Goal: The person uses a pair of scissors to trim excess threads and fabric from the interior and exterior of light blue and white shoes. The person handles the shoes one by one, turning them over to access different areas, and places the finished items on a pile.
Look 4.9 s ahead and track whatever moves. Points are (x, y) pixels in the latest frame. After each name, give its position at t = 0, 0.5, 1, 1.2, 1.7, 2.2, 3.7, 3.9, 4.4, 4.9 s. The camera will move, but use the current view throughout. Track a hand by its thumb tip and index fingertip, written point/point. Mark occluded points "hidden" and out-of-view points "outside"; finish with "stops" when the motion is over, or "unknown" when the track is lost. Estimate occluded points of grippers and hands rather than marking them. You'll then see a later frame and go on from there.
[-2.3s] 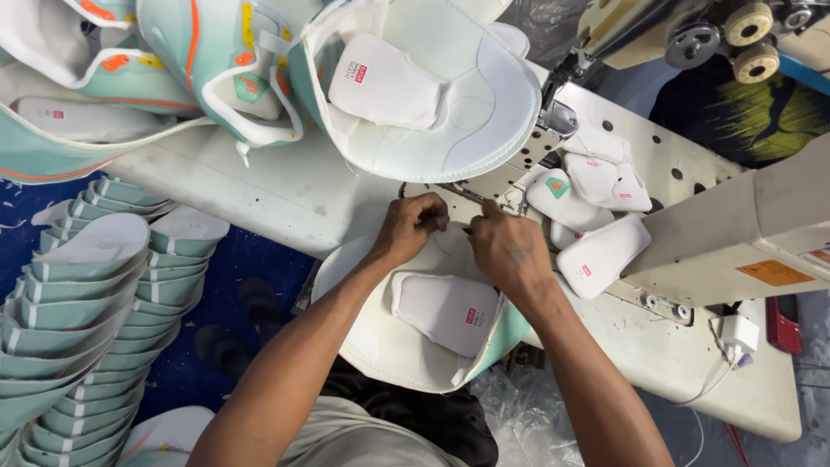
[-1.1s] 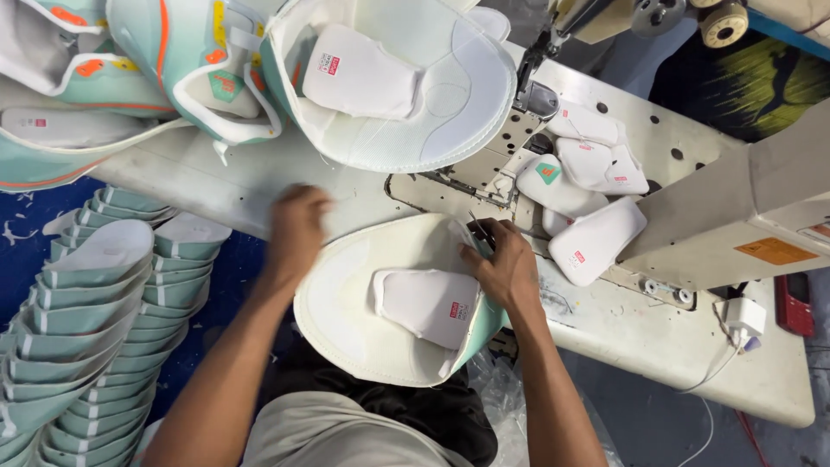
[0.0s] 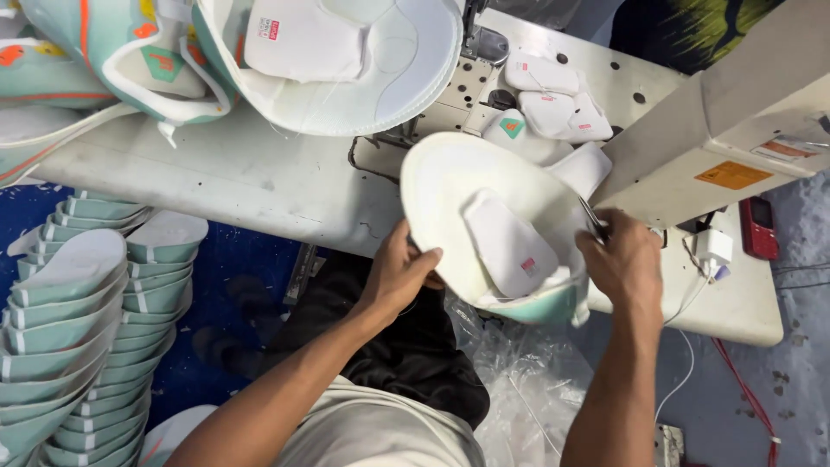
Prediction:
light blue and white shoe upper: (499, 231) (534, 188) (526, 178) (515, 175) (511, 163) (513, 167) (519, 188) (516, 187) (523, 192) (524, 186)
small black thread scissors: (594, 222) (597, 227) (578, 222) (580, 225) (486, 202) (484, 205) (546, 247) (562, 251) (570, 283) (533, 254)
left hand: (439, 250)/(423, 218) (493, 194)/(483, 194) (469, 187)/(459, 215) (458, 179)/(453, 207) (457, 184)/(452, 206) (434, 178)/(441, 193) (185, 374)/(154, 348) (254, 312)/(248, 300) (512, 250)/(508, 239) (505, 241)/(505, 241)
right hand: (581, 236)/(598, 214) (585, 236)/(584, 230) (564, 217)/(567, 243) (560, 211)/(580, 218) (487, 214)/(496, 190) (478, 216)/(490, 192) (513, 247)/(532, 214) (525, 253)/(543, 223) (532, 285)/(567, 254) (528, 262)/(541, 241)

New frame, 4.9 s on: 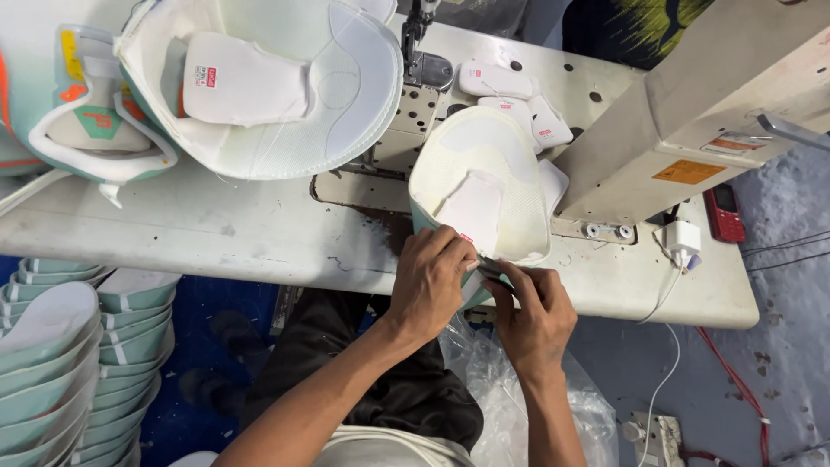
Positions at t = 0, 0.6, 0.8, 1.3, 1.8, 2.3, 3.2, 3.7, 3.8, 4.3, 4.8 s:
light blue and white shoe upper: (480, 205) (475, 205) (482, 205) (517, 228) (544, 196) (503, 220) (513, 203) (485, 229) (476, 234) stops
small black thread scissors: (497, 272) (492, 282) (485, 290) (619, 353) (581, 324) (564, 319) (570, 297) (555, 300) (567, 298) (440, 200) (435, 194)
left hand: (469, 261)/(468, 262) (402, 253)/(386, 224) (417, 240)/(398, 215) (404, 225)/(406, 221) (426, 214)/(417, 191) (418, 258)/(415, 236) (344, 205)/(356, 213) (390, 167)/(398, 177) (396, 164)/(401, 176) (414, 159)/(407, 163) (422, 162)/(413, 162)
right hand: (494, 280)/(503, 259) (470, 275)/(495, 242) (482, 292)/(479, 268) (583, 316)/(585, 318) (562, 293)/(559, 296) (555, 284)/(557, 280) (542, 280)/(537, 298) (537, 285)/(542, 302) (545, 283)/(558, 290) (442, 207)/(449, 199) (426, 195)/(434, 191)

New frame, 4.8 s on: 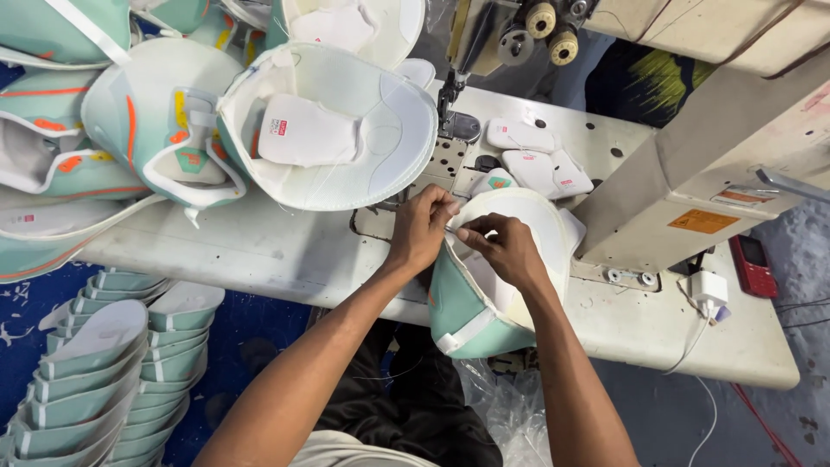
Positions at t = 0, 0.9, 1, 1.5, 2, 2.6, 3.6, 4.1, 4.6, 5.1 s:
light blue and white shoe upper: (499, 276) (501, 285) (501, 285) (503, 279) (539, 248) (562, 280) (504, 322) (473, 291) stops
small black thread scissors: (467, 233) (604, 312) (640, 339) (587, 324) (622, 331) (679, 334) (617, 348) (553, 317) hidden hidden
left hand: (457, 204)/(448, 204) (219, 326)/(204, 322) (184, 370)/(141, 361) (475, 253)/(441, 218) (438, 224)/(453, 237) (462, 261)/(463, 247) (429, 269)/(458, 269) (416, 273)/(434, 251) (416, 289)/(433, 261) (414, 300)/(430, 269)
right hand: (459, 234)/(466, 231) (577, 302)/(583, 297) (606, 325)/(609, 330) (563, 321)/(568, 318) (590, 318)/(583, 313) (644, 316)/(643, 300) (581, 349)/(580, 318) (551, 326)/(548, 301) (525, 318)/(520, 310) (525, 313)/(519, 311)

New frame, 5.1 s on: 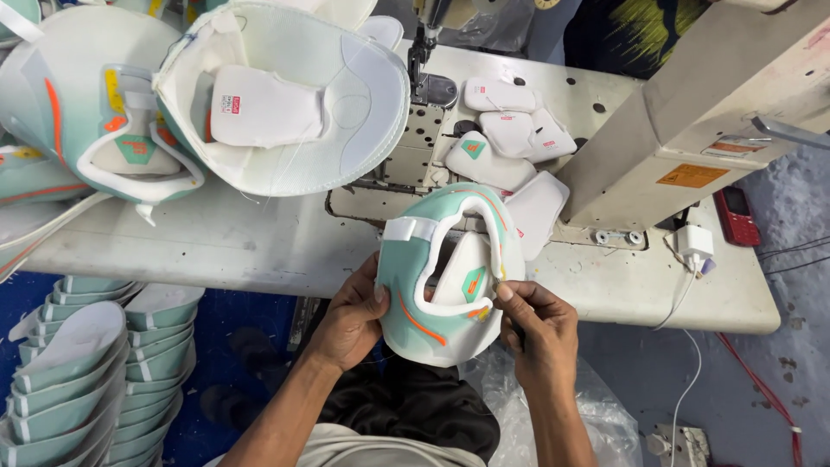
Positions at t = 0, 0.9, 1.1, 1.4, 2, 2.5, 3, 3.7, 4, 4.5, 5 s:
light blue and white shoe upper: (447, 275) (448, 280) (463, 262) (513, 322) (469, 318) (464, 282) (454, 266) (457, 242) (459, 240) (461, 241) (467, 251)
small black thread scissors: hidden (530, 349) (606, 311) (639, 312) (587, 290) (545, 270) (543, 266) (544, 299) (484, 281) (491, 280) (499, 297)
left hand: (387, 288)/(403, 252) (383, 300)/(398, 248) (384, 305)/(402, 252) (415, 363)/(438, 331) (431, 365)/(457, 279) (474, 264)/(477, 254) (385, 215)/(390, 221) (436, 234)/(427, 238) (437, 235)/(428, 241) (448, 247)/(439, 248) (443, 254)/(438, 258)
right hand: (507, 292)/(500, 289) (542, 350)/(532, 334) (622, 326)/(601, 293) (639, 321)/(626, 249) (531, 305)/(551, 288) (491, 276)/(511, 271) (490, 272)/(505, 266) (485, 292)/(515, 248) (469, 284)/(487, 251) (473, 271)/(488, 258) (478, 299)/(493, 274)

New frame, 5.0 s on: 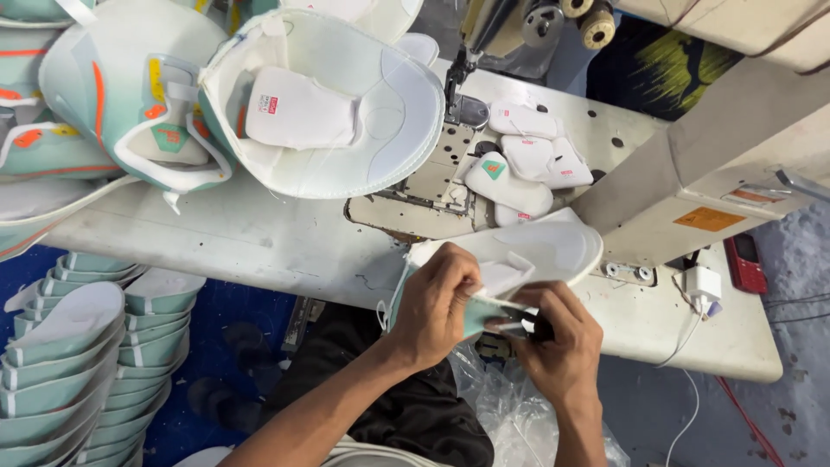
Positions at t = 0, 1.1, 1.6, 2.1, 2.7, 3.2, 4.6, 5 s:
light blue and white shoe upper: (495, 275) (537, 260) (540, 261) (575, 276) (522, 296) (524, 281) (475, 279) (476, 283)
small black thread scissors: (523, 323) (577, 363) (560, 384) (616, 393) (612, 367) (610, 350) (521, 272) (555, 272)
left hand: (473, 276)/(468, 280) (473, 266)/(450, 219) (441, 235)/(438, 230) (428, 301)/(393, 248) (423, 285)/(411, 256) (430, 311)/(405, 250) (416, 257)/(417, 265) (415, 260)/(410, 272)
right hand: (502, 323)/(519, 299) (537, 343)/(556, 346) (538, 362)/(545, 360) (576, 359)/(590, 369) (521, 395)/(521, 396) (573, 330)/(579, 328) (518, 276)/(505, 250) (532, 263)/(549, 253)

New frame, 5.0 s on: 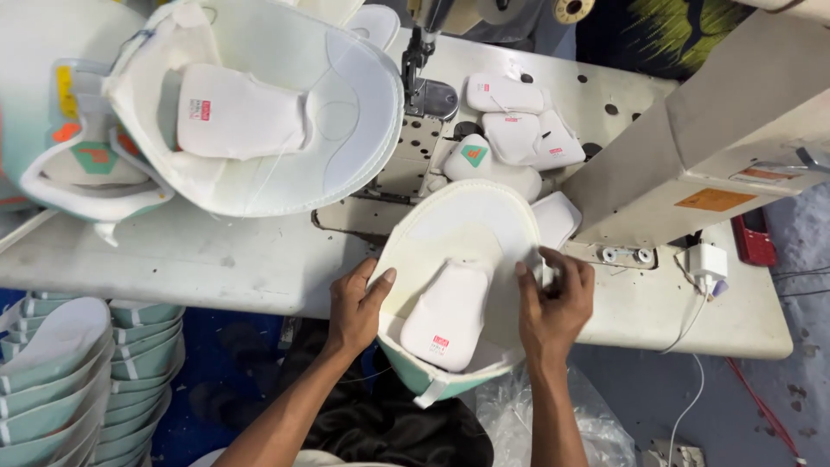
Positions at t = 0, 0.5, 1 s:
light blue and white shoe upper: (460, 291) (458, 295) (486, 350)
left hand: (391, 270)/(389, 281) (388, 266)/(390, 271) (319, 264)/(376, 283)
right hand: (521, 265)/(539, 252) (528, 267)/(526, 273) (614, 413)/(608, 384)

